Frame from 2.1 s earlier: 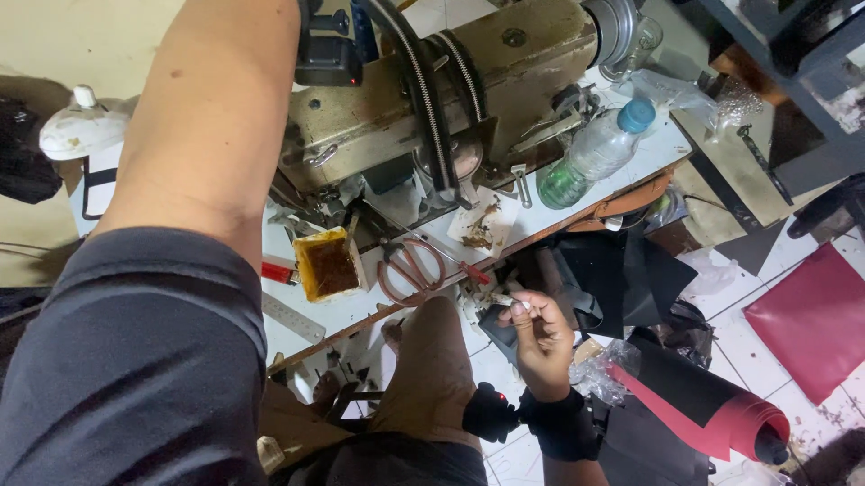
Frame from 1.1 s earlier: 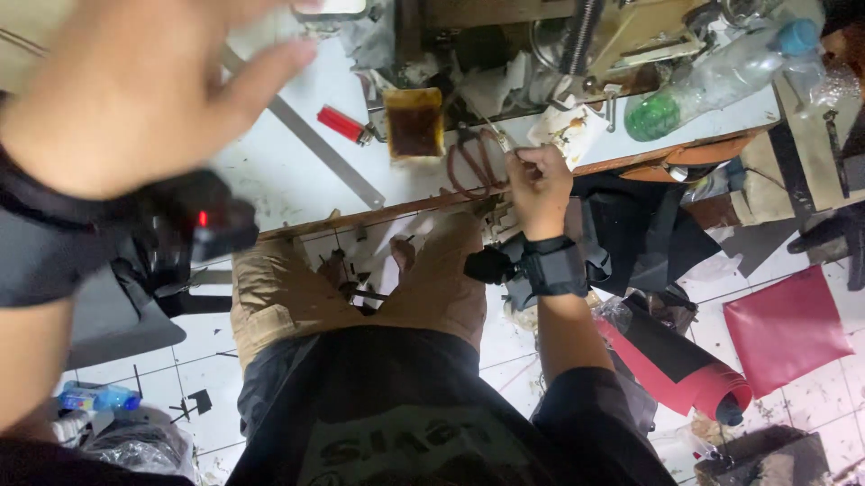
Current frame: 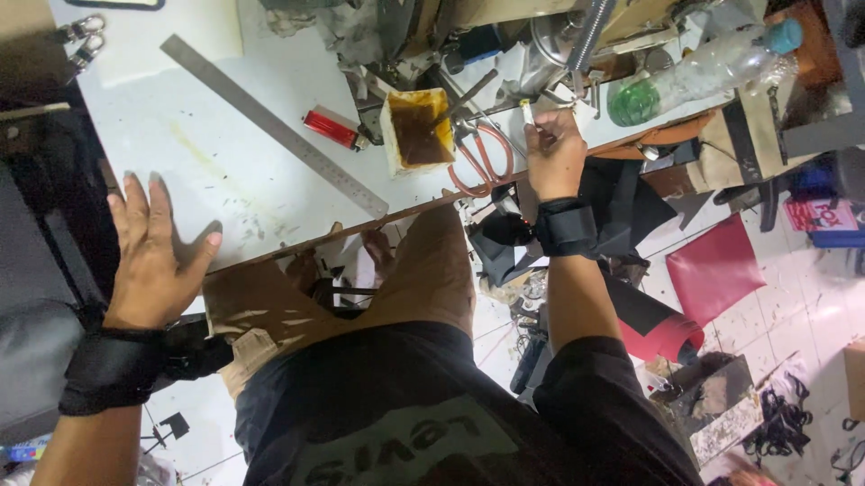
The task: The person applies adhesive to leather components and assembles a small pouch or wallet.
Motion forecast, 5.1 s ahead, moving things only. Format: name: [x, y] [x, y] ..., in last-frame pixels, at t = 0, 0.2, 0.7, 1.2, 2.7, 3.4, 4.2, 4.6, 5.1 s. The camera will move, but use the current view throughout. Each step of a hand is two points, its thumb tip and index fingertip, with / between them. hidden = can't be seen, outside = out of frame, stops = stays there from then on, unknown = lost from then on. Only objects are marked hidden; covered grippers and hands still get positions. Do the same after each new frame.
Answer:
glue-stained white pad: [557, 116] [557, 116] [557, 116] [541, 124] [446, 187] [283, 212] [272, 217] [280, 214] [288, 205]
small white cigarette-like stick: [527, 113] [533, 115] hidden hidden [489, 105] stops
left hand: [219, 238]/[150, 177] [224, 241]/[155, 182] [228, 241]/[156, 183] [231, 243]/[159, 185] [217, 242]/[147, 190] [222, 242]/[160, 192] stops
right hand: [528, 128]/[539, 122] [532, 131]/[540, 127] [555, 139]/[564, 134] [537, 139]/[546, 132] [459, 215]/[460, 203] [298, 234]/[276, 223] [300, 233]/[267, 227] [313, 233]/[282, 230] [326, 225]/[295, 215]

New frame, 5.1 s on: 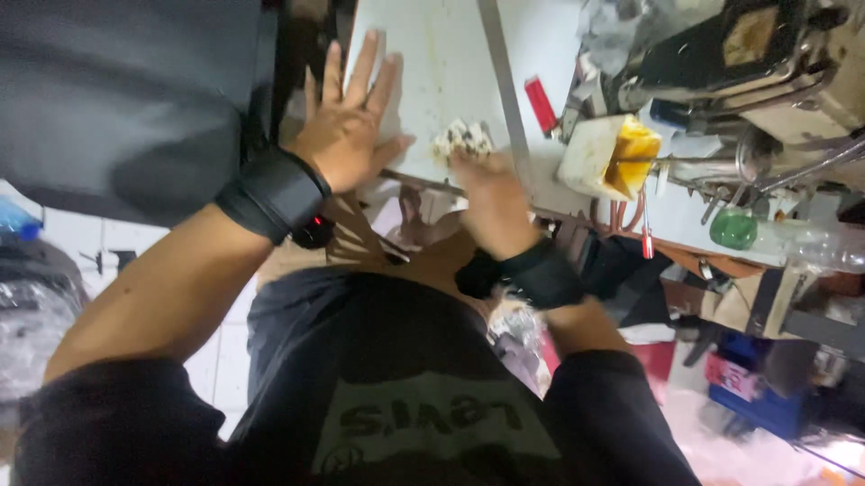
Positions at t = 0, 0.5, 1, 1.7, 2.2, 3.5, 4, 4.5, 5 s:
glue-stained white pad: [464, 143] [462, 147] [458, 100] [461, 104] [467, 153] [518, 105] [478, 80] [470, 31] [460, 22]
right hand: [488, 185]/[473, 158] [463, 180]/[453, 158] [479, 127]/[464, 96] [494, 125]/[476, 111] [474, 187]/[450, 163] [551, 133]/[539, 99] [499, 94]/[468, 78] [504, 39]/[464, 29] [475, 62]/[444, 54]

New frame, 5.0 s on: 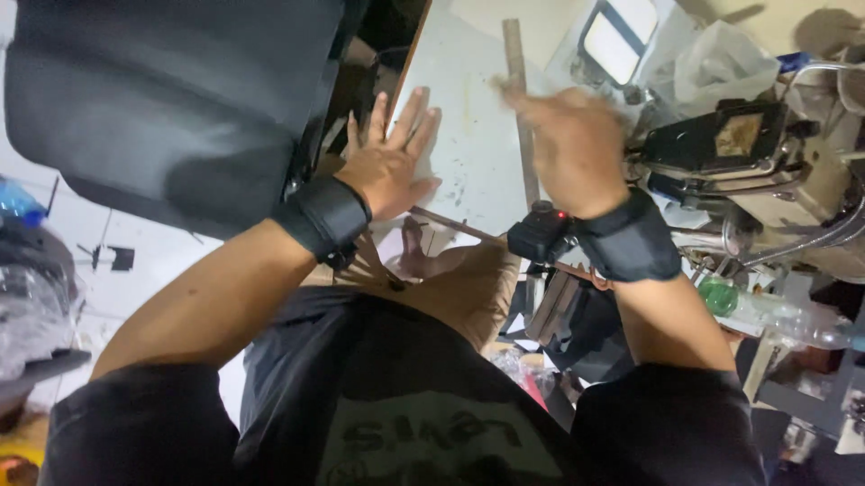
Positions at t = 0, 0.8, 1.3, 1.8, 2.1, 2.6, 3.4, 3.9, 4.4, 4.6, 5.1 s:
glue-stained white pad: [504, 89] [477, 135] [484, 126] [475, 160] [478, 164] [479, 154] [488, 183] [484, 201] stops
right hand: [513, 123]/[486, 112] [503, 146]/[476, 140] [496, 162]/[474, 144] [489, 192]/[469, 168] [494, 186]/[478, 161] [500, 183]/[483, 151] [513, 209]/[490, 186] [498, 224]/[485, 199] [501, 230]/[481, 204] [508, 229]/[489, 210] [485, 231]/[475, 205]

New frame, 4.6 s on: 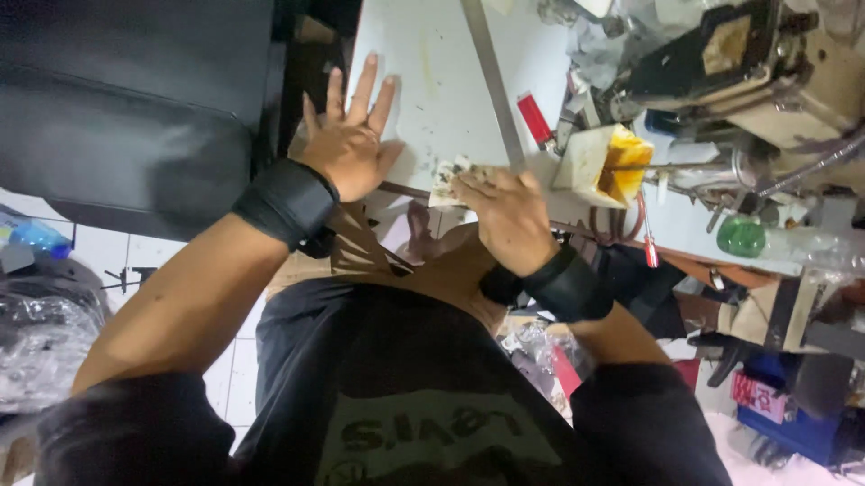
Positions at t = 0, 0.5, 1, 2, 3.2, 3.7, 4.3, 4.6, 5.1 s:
glue-stained white pad: [456, 181] [456, 180] [442, 43] [430, 67] [426, 55] [428, 40] [429, 37] [434, 29] outside
right hand: [484, 202]/[461, 185] [462, 208]/[448, 182] [463, 71]/[437, 45] [453, 74]/[432, 62] [449, 61]/[419, 54] [464, 50]/[431, 53] [465, 49]/[432, 45] [462, 41]/[431, 30] [480, 20]/[452, 10]

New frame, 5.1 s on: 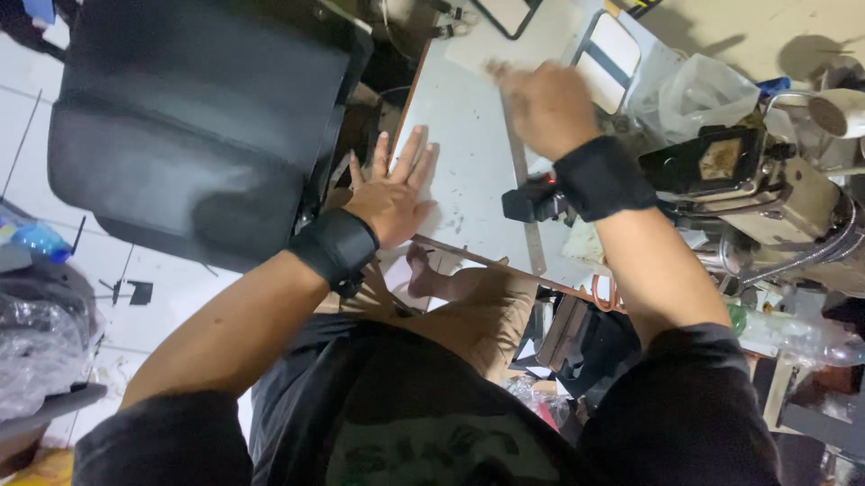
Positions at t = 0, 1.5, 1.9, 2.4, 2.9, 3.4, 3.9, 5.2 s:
glue-stained white pad: [497, 70] [468, 189] [485, 196] [483, 234] [504, 199] [498, 203] [512, 162] [505, 104]
right hand: [511, 104]/[487, 93] [494, 205]/[463, 197] [499, 225]/[467, 211] [503, 251]/[478, 230] [514, 233]/[491, 215] [508, 227]/[485, 208] [515, 196]/[491, 172] [516, 145]/[487, 123]

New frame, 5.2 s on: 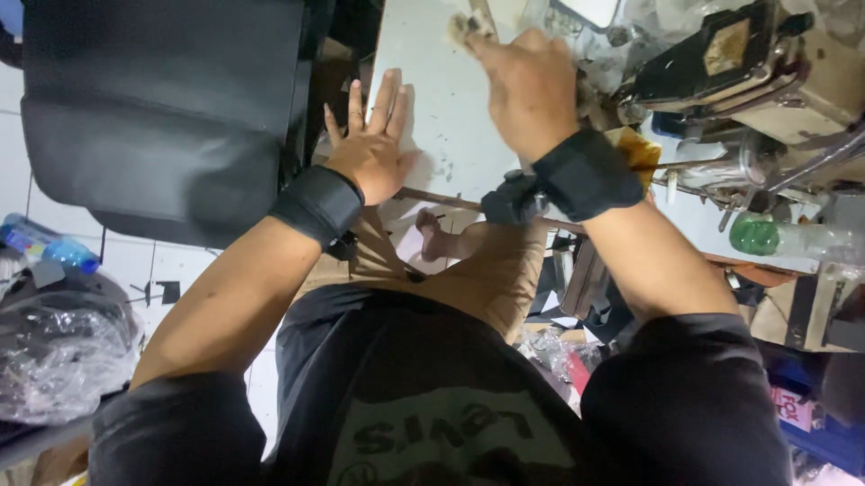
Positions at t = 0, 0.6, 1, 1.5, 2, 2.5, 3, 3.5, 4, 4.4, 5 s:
glue-stained white pad: [469, 28] [457, 157] [468, 158] [515, 152] [563, 181] [638, 224] [692, 217] [707, 205] [706, 212] stops
left hand: [416, 156]/[402, 87] [417, 151]/[403, 83] [417, 154]/[404, 83] [421, 148]/[410, 84] [466, 235]/[462, 167] [488, 153]/[456, 75] [483, 168]/[450, 85] [487, 202]/[463, 113] [479, 193]/[449, 104] [421, 209]/[419, 145] [401, 174]/[399, 118]
right hand: [489, 74]/[453, 55] [479, 178]/[455, 163] [496, 178]/[465, 163] [540, 188]/[529, 161] [582, 223]/[580, 193] [644, 257]/[650, 237] [712, 231]/[714, 227] [701, 229]/[723, 224] [555, 230]/[570, 201] [449, 178]/[458, 138] [449, 195]/[456, 152]

